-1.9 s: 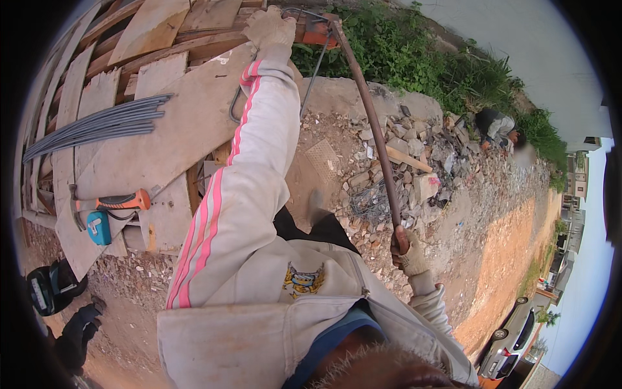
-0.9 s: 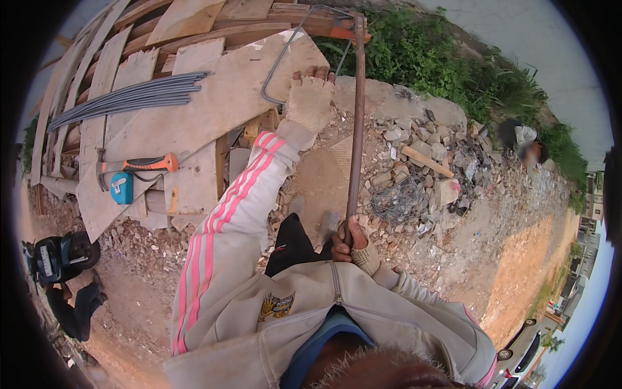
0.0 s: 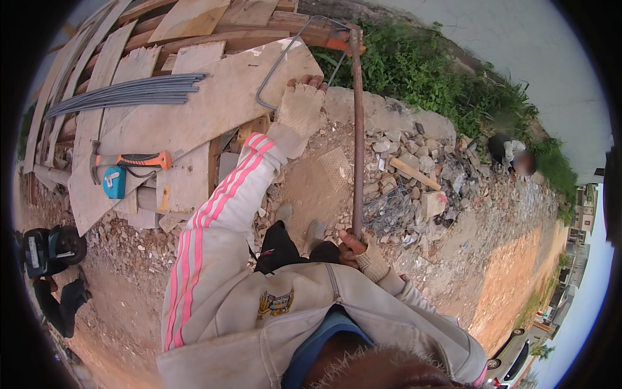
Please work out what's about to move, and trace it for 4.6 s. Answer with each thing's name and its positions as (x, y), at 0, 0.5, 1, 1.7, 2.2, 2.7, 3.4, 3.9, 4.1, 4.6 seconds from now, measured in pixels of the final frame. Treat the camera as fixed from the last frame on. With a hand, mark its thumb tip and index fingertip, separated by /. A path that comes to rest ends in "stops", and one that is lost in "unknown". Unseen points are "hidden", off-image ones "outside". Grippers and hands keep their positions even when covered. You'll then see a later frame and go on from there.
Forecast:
rusty rebar bending bar: (359, 131) (332, 127) (302, 121) (373, 120) (478, 202) (411, 248) hidden hidden hidden hidden
rebar bent into a rectangular stirrup: (294, 39) (294, 39) (294, 39) (306, 39) outside (431, 178) hidden hidden hidden hidden
left hand: (320, 109)/(323, 85) (318, 116)/(321, 86) (312, 115)/(317, 86) (324, 102)/(316, 96) (330, 23)/(313, 23) (416, 170)/(408, 178) (304, 186)/(306, 181) (325, 132)/(320, 122) (293, 80)/(287, 70) (163, 76)/(136, 89)
right hand: (338, 230)/(350, 246) (289, 225)/(298, 241) (237, 213)/(248, 228) (317, 245)/(323, 256) (406, 240)/(402, 247) (379, 274)/(376, 279) (371, 286)/(369, 288) (384, 200)/(383, 204) (382, 174)/(381, 179) (382, 129)/(383, 136)

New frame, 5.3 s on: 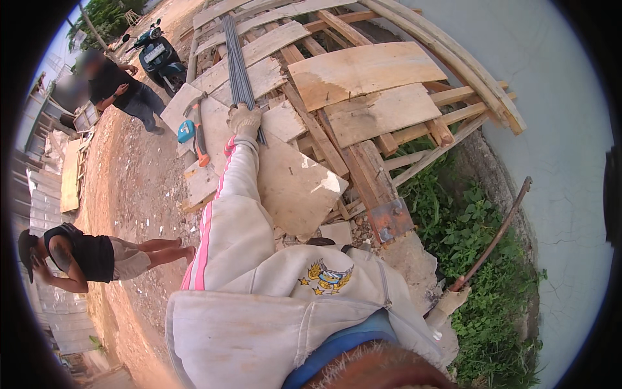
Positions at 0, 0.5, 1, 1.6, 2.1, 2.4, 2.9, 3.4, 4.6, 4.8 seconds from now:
rusty rebar bending bar: (497, 238) (438, 99) (403, 91) (414, 91) (392, 89) stops
right hand: (463, 276)/(460, 280) (452, 164)/(454, 169) (430, 130)/(436, 127) (449, 154)/(455, 150) (276, 121)/(289, 110) (272, 115)/(282, 102) (267, 111)/(276, 109) (269, 108)/(274, 100) (276, 104)/(284, 102) (273, 105)/(280, 103)

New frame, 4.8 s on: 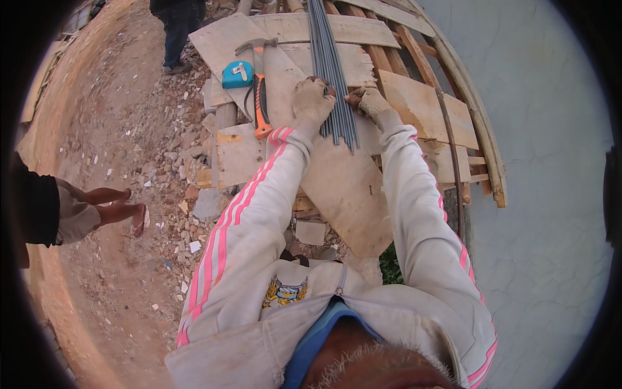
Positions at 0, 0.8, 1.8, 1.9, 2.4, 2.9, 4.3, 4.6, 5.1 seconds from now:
rusty rebar bending bar: (454, 151) (454, 151) (454, 151) (454, 151) (454, 151) (454, 151) (446, 190) (450, 172) (486, 240)
thin steel rebar rod: hidden (338, 56) (473, 144) (473, 151) (445, 163) (432, 172) (421, 167) (426, 154) (414, 159)
left hand: (332, 92)/(324, 85) (330, 92)/(323, 86) (405, 125)/(401, 115) (432, 153)/(427, 143) (431, 170)/(419, 164) (424, 179)/(415, 171) (419, 183)/(408, 182) (420, 181)/(408, 180) (413, 171)/(408, 168)
right hand: (346, 99)/(350, 99) (349, 96)/(354, 93) (469, 196)/(464, 195) (468, 201)/(463, 200) (442, 211)/(440, 204) (425, 224)/(428, 218) (451, 210)/(453, 203) (452, 201)/(450, 199) (458, 272)/(453, 268)

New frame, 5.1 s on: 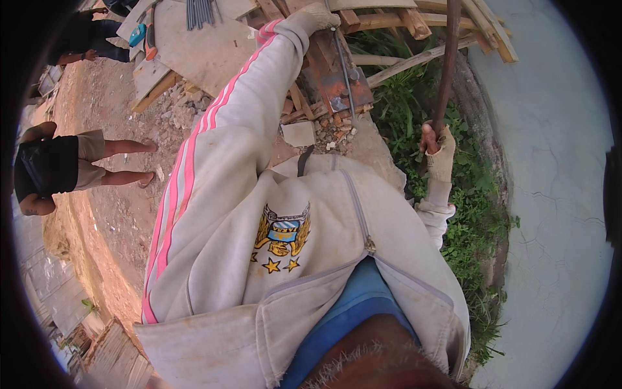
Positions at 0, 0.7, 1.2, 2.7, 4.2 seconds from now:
rusty rebar bending bar: (450, 58) (403, 165) (401, 134) (400, 138) (427, 158)
thin steel rebar rod: (328, 8) (347, 42) (338, 30) outside (337, 35)
right hand: (427, 120)/(427, 120) (396, 208)/(396, 214) (430, 166)/(437, 168) (423, 164)/(436, 169) (470, 204)/(469, 197)

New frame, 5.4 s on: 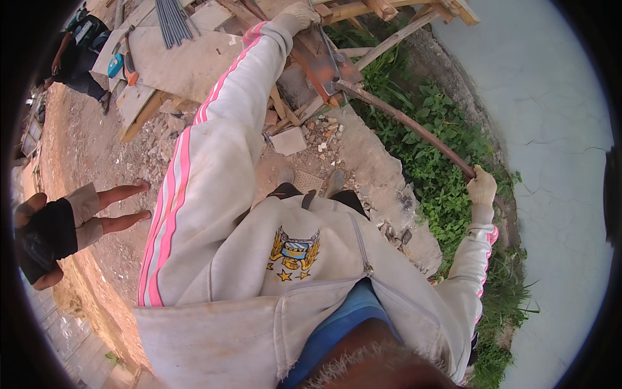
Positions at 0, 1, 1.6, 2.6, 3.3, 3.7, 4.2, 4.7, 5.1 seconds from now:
rusty rebar bending bar: (423, 131) (422, 127) (422, 133) (413, 177) (394, 200) (368, 209) (333, 204) (335, 197) (327, 197)
thin steel rebar rod: (313, 10) (318, 10) (318, 10) (313, 17) (318, 28) (327, 38) (320, 12) (321, 13) (317, 7)
left hand: (319, 14)/(321, 15) (345, 104)/(337, 96) (336, 96)/(319, 94) (331, 49)/(337, 22) (326, 45)/(335, 29) (332, 53)/(334, 39) (341, 57)/(349, 33) (338, 57)/(347, 35) (336, 55)/(345, 34)
right hand: (474, 177)/(475, 172) (470, 168)/(470, 162) (472, 178)/(473, 173) (422, 252)/(427, 248) (388, 264)/(392, 264) (337, 280)/(348, 280) (287, 259)/(292, 278) (291, 256)/(295, 274) (280, 250)/(285, 267)

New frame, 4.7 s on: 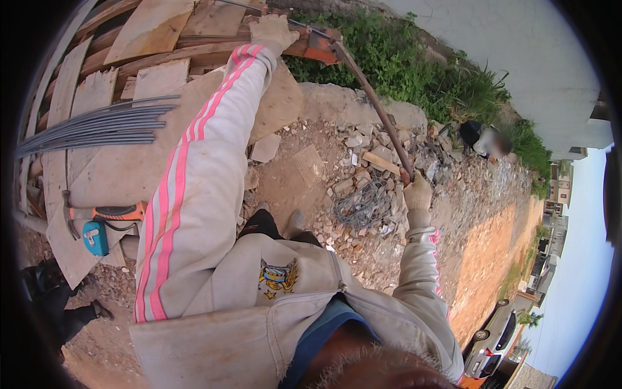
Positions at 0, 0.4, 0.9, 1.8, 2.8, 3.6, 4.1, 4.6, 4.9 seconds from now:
rusty rebar bending bar: (382, 115) (377, 120) (351, 147) (303, 156) (368, 176) (395, 104) (352, 29) (327, 11) (346, 8)
thin steel rebar rod: (258, 11) (251, 7) (251, 7) (232, 4) (224, 4) (210, 6) (201, 6) (188, 8) (195, 9)
left hand: (297, 33)/(282, 15) (294, 33)/(282, 16) (301, 33)/(287, 14) (289, 63)/(272, 42) (226, 15)/(217, 15) (217, 6)/(207, 9) (213, 9)/(205, 13) (199, 17)/(191, 22) (198, 10)/(191, 17)
right hand: (404, 169)/(413, 179) (393, 176)/(402, 184) (357, 199)/(350, 219) (288, 191)/(285, 209) (374, 211)/(380, 213) (385, 135)/(388, 143) (354, 57)/(358, 64) (334, 36)/(340, 42) (352, 32)/(356, 39)

